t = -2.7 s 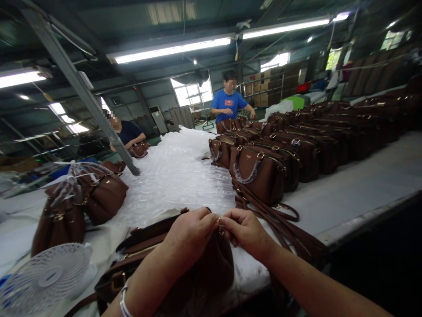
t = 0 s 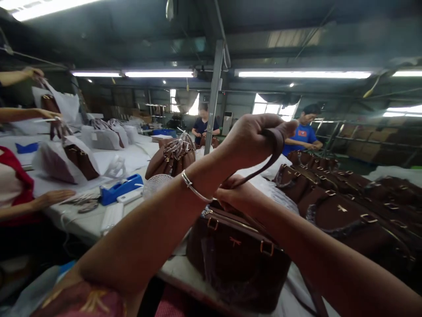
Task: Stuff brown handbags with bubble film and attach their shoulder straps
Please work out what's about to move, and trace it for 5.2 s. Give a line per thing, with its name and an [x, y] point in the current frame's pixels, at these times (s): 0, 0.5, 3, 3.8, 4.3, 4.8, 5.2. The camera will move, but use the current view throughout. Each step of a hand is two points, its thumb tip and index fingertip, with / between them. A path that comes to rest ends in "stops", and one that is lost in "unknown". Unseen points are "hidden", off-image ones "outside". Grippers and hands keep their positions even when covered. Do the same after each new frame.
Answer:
brown handbag: [237, 260] [237, 260] [232, 255] [232, 256] [231, 248] [232, 243] [231, 233]
brown shoulder strap: [274, 151] [277, 127] [265, 204] [219, 207] [222, 214] [242, 217] [241, 214]
left hand: [289, 123]/[283, 141] [223, 196]/[226, 177] [209, 213]/[213, 214] [211, 205]/[216, 205] [215, 211]/[217, 209] [243, 225]/[251, 217] [241, 220]/[241, 224]
right hand: [210, 192]/[212, 191] [248, 136]/[246, 138] [260, 189]/[266, 199] [238, 229]/[231, 225] [239, 226]/[235, 222] [240, 229]/[234, 220] [244, 224]/[240, 218]

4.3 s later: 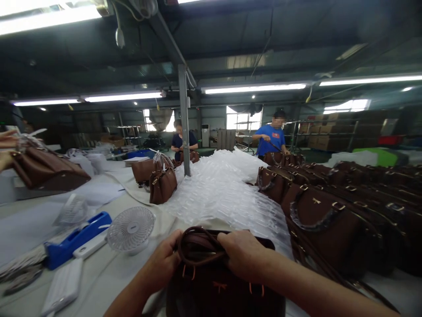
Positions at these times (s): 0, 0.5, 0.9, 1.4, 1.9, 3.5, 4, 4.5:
brown handbag: [224, 284] [234, 275] [235, 256] [237, 278] [239, 273] [235, 266] [235, 261] [234, 256]
brown shoulder strap: [203, 247] [225, 246] [225, 241] [236, 252] [240, 244] hidden hidden [228, 231]
left hand: [193, 248]/[196, 242] [226, 259]/[234, 243] [225, 249]/[227, 252] [214, 250]/[220, 252] [217, 245]/[226, 247] unknown
right hand: [224, 258]/[220, 252] [225, 261]/[219, 249] [229, 253]/[225, 245] [269, 275]/[258, 255] [273, 280]/[264, 258] [272, 255]/[264, 241] [276, 224]/[277, 224] [264, 231]/[266, 228]

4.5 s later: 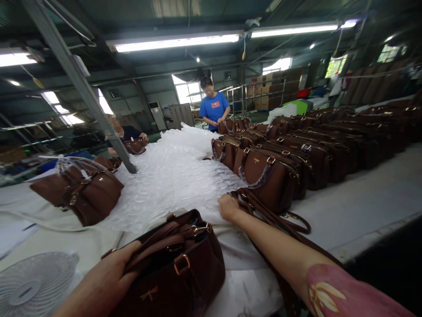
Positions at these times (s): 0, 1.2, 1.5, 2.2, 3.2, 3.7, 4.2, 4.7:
brown handbag: [170, 273] [162, 287] [165, 279] [159, 288] hidden hidden hidden hidden
brown shoulder strap: [162, 243] [158, 248] [161, 246] [158, 248] [124, 270] [113, 285] [129, 277] [118, 278]
white plastic tie: hidden hidden hidden [226, 205] outside outside outside outside
left hand: [139, 265]/[152, 251] [133, 273]/[147, 261] [134, 272]/[148, 258] [132, 274]/[146, 261] outside/[138, 270] [101, 313]/[126, 263] outside/[129, 267] [91, 316]/[117, 287]

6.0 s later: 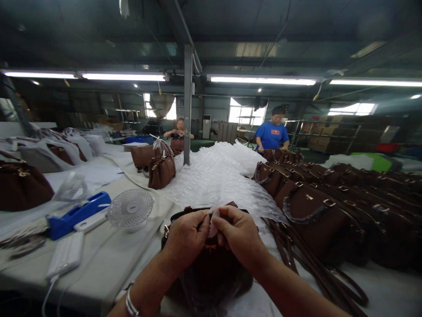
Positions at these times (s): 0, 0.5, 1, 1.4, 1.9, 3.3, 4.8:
brown handbag: [210, 266] [210, 266] [210, 266] [210, 266] [210, 266] [210, 266] [227, 245]
brown shoulder strap: [221, 211] [212, 220] [207, 227] [209, 230] [211, 231] [214, 220] [220, 217]
white plastic tie: [213, 225] [212, 224] [212, 226] [210, 221] [213, 224] [214, 199] [214, 215]
left hand: [209, 217]/[214, 221] [208, 221]/[216, 217] [208, 226]/[217, 222] [211, 229]/[211, 234] [210, 228]/[215, 227] [213, 208]/[215, 216] [202, 216]/[200, 200]
right hand: [212, 220]/[212, 220] [206, 217]/[208, 212] [212, 221]/[211, 223] [211, 218]/[210, 225] [213, 218]/[210, 223] [212, 185]/[216, 195] [231, 232]/[228, 215]

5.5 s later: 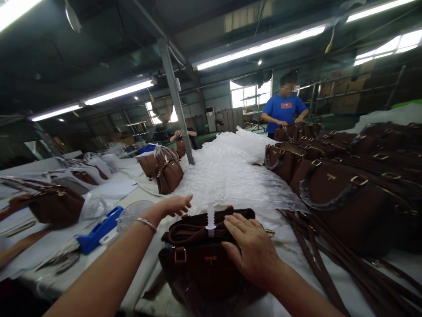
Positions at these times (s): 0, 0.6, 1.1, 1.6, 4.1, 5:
brown handbag: [211, 269] [207, 264] [208, 270] [203, 278] [229, 239] [197, 279]
brown shoulder strap: [204, 232] [205, 231] [206, 235] [209, 218] stops
white plastic tie: hidden hidden hidden hidden [270, 224] [226, 267]
left hand: [193, 196]/[191, 211] [200, 217]/[199, 217] [198, 204]/[195, 206] [176, 187]/[179, 176] [211, 176]/[204, 178] [204, 195]/[191, 203]
right hand: [227, 242]/[223, 222] [225, 239]/[221, 221] [227, 245]/[220, 225] outside [273, 226]/[276, 225] [216, 267]/[213, 269]

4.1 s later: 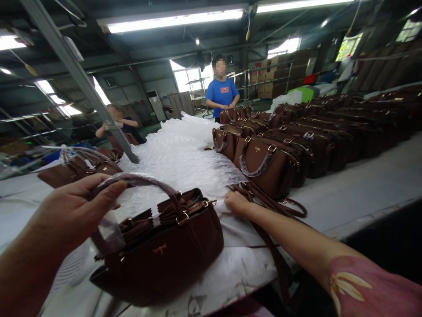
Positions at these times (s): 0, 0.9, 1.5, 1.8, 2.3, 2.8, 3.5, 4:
brown handbag: [162, 254] outside outside outside outside outside outside outside
white plastic tie: [220, 204] [146, 304] [117, 261] [77, 210] [82, 234] [73, 217] [66, 231] [58, 234]
left hand: [127, 183]/[125, 185] [100, 220]/[91, 233] [41, 221]/[83, 236] [68, 219]/[98, 229] [72, 221]/[100, 221] [57, 223]/[85, 209] [50, 239]/[84, 233] [37, 213]/[61, 222]
right hand: [222, 206]/[225, 203] [128, 316]/[130, 315] [84, 266]/[113, 241] [59, 277]/[97, 245] [115, 277]/[57, 264] [41, 235]/[88, 194] [38, 223]/[81, 208] [44, 220]/[61, 218]

